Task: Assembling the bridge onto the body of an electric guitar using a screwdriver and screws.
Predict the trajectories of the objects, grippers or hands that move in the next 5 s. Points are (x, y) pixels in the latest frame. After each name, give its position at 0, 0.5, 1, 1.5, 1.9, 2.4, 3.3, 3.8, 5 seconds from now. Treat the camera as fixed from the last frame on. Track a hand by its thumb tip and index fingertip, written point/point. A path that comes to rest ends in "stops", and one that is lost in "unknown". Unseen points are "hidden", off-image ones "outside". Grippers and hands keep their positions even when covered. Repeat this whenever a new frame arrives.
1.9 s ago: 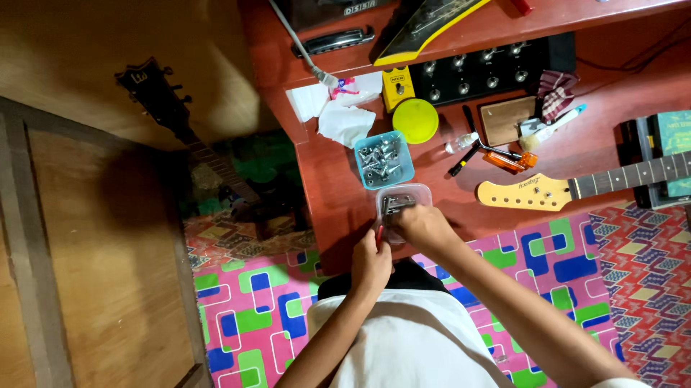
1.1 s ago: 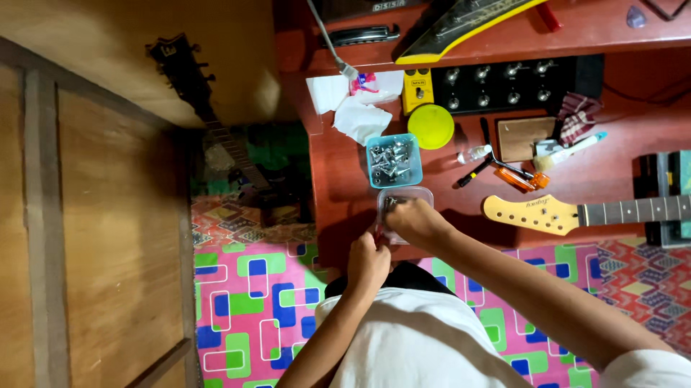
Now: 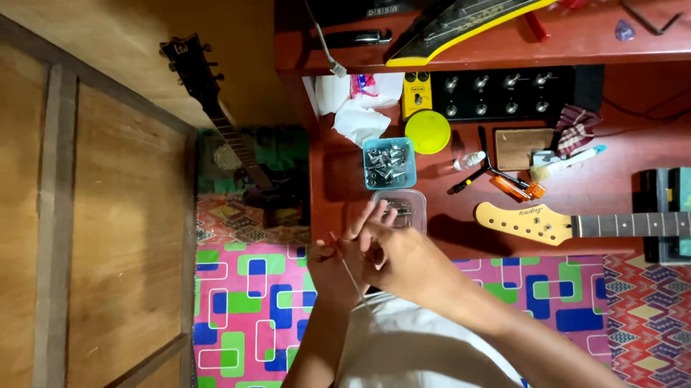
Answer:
red-handled screwdriver: (348, 272) (348, 283) (334, 278) (333, 276) (338, 271) (344, 261) (333, 249) (331, 255) (602, 289)
bunch of small silver screws: hidden (356, 264) (342, 264) (338, 261) (342, 254) (348, 241) (337, 227) (335, 231) hidden
left hand: (331, 251)/(369, 201) (332, 252)/(365, 203) (319, 253)/(352, 205) (316, 249)/(349, 204) (321, 243)/(352, 196) (326, 232)/(357, 187) (313, 220)/(345, 176) (311, 222)/(345, 179) (613, 251)/(650, 225)
right hand: (362, 274)/(365, 255) (373, 269)/(378, 262) (412, 232)/(414, 231) (407, 231)/(412, 230) (399, 222)/(408, 225) (392, 224)/(397, 216) (417, 206)/(413, 204) (396, 226)/(398, 222) (616, 281)/(609, 269)

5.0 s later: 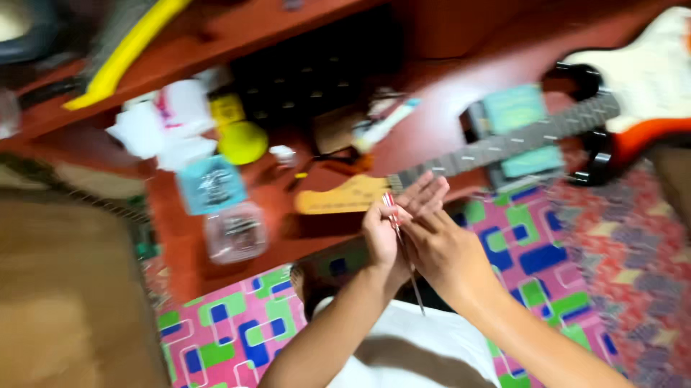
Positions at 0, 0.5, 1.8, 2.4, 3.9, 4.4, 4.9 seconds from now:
red-handled screwdriver: (404, 250) (509, 177) (480, 155) (480, 162) outside outside outside
bunch of small silver screws: hidden hidden (513, 110) (517, 112) (581, 83) stops
left hand: (396, 211)/(432, 173) (499, 134)/(522, 104) (453, 134)/(443, 108) (454, 138)/(448, 109) outside outside outside
right hand: (409, 239)/(400, 229) (508, 165)/(507, 154) (522, 119)/(511, 119) (522, 119)/(513, 113) outside outside outside

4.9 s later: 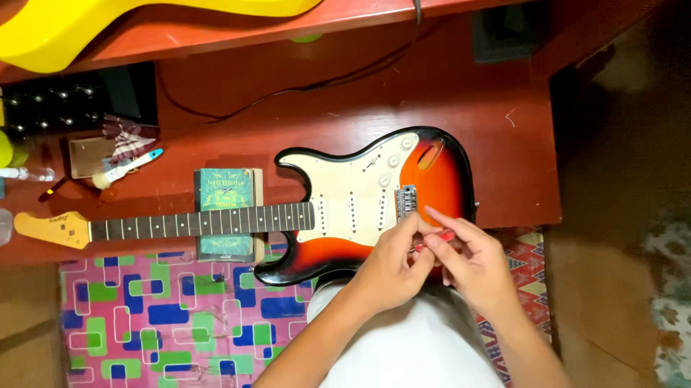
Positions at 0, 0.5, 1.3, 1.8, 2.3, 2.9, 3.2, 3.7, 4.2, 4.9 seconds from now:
red-handled screwdriver: (424, 244) (456, 223) (435, 226) (429, 228) (426, 221) (423, 221) (427, 224) (435, 223) (426, 224) (422, 227)
left hand: (432, 252)/(434, 242) (399, 229)/(405, 217) (399, 228)/(403, 226) (398, 228)/(401, 225) (388, 227)/(400, 222) (439, 225)/(446, 217) (439, 234)/(434, 227) (436, 229)/(440, 218) (424, 229)/(414, 200) (427, 229)/(431, 203)
right hand: (430, 240)/(429, 211) (482, 223)/(477, 220) (434, 223)/(432, 217) (435, 236)/(434, 221) (420, 222)/(419, 215) (433, 235)/(433, 234) (425, 228)/(419, 218) (429, 236)/(424, 218) (434, 234)/(425, 217) (436, 244)/(439, 236)

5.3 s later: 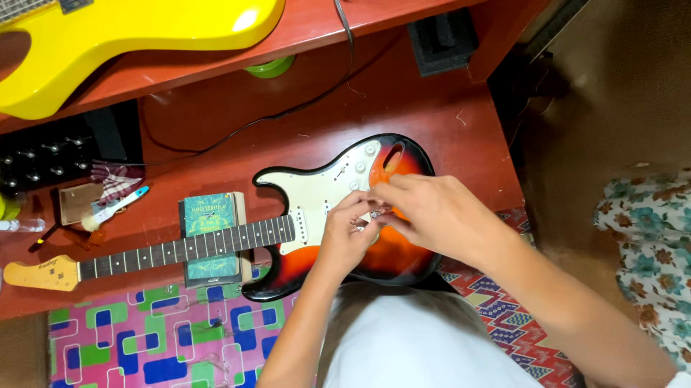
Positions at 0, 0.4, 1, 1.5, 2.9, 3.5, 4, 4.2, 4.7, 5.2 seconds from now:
left hand: (387, 217)/(390, 207) (384, 214)/(383, 206) (383, 216)/(388, 210) (382, 218)/(381, 202) (381, 221)/(382, 214) (376, 218)/(379, 221) (376, 217)/(379, 220) (368, 219)/(378, 216) (373, 217)/(384, 208) (378, 217)/(385, 210)
right hand: (382, 221)/(390, 212) (381, 213)/(389, 202) (395, 212)/(397, 209) (392, 206)/(394, 202) (395, 216)/(388, 208) (397, 205)/(391, 208) (389, 205)/(387, 208) (384, 210)/(382, 214) (386, 210)/(385, 211) (391, 205)/(389, 207)

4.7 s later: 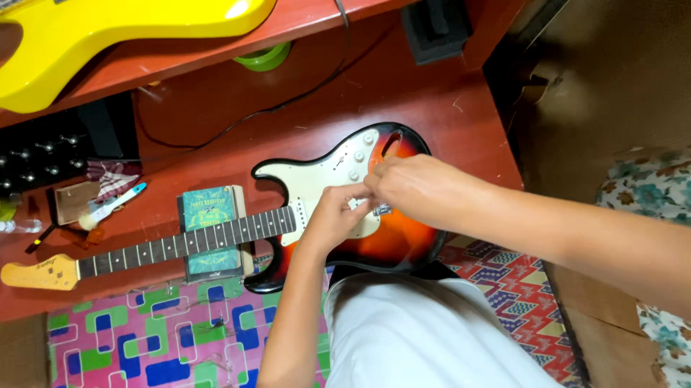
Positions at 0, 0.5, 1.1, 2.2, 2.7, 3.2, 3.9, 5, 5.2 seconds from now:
red-handled screwdriver: hidden hidden (385, 201) (394, 194) (383, 196) (306, 182) (108, 217) (192, 230) (250, 242)
small silver screw: hidden hidden hidden hidden hidden hidden (208, 215) (251, 238) (303, 243)
left hand: (376, 201)/(387, 191) (382, 200)/(388, 193) (384, 206)/(394, 197) (389, 208)/(390, 195) (380, 206)/(386, 196) (317, 181)/(330, 175) (116, 215)/(131, 202) (213, 235)/(214, 221) (270, 238)/(270, 231)
right hand: (389, 193)/(388, 194) (394, 188)/(392, 190) (386, 195)/(397, 193) (404, 199)/(386, 186) (390, 198)/(382, 193) (385, 205)/(385, 184) (215, 224)/(212, 220) (249, 247)/(257, 246) (302, 248)/(310, 248)

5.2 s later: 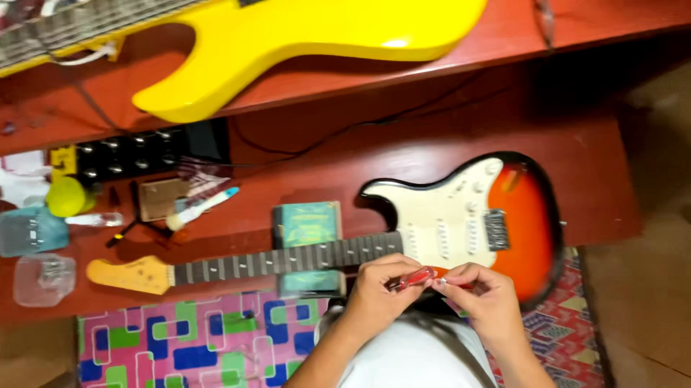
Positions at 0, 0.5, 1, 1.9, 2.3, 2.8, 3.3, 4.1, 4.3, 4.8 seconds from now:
red-handled screwdriver: (404, 282) (495, 276) (521, 258) (473, 269) (478, 266) (531, 242) (540, 217) (542, 218) stops
small silver screw: (439, 281) (516, 272) (506, 251) (491, 220) (485, 223) (488, 221) stops
left hand: (428, 282)/(430, 274) (503, 277)/(515, 265) (521, 253)/(536, 246) (496, 256)/(492, 239) (505, 255)/(493, 238) (529, 244)/(517, 229) (487, 223)/(491, 218) stops
right hand: (438, 286)/(449, 289) (519, 280)/(510, 269) (531, 256)/(516, 248) (495, 226)/(495, 223) (488, 223)/(489, 220) (544, 239)/(534, 235) (557, 213)/(558, 213) (555, 215)/(560, 217) (556, 218)/(562, 219) (560, 218)/(566, 223)

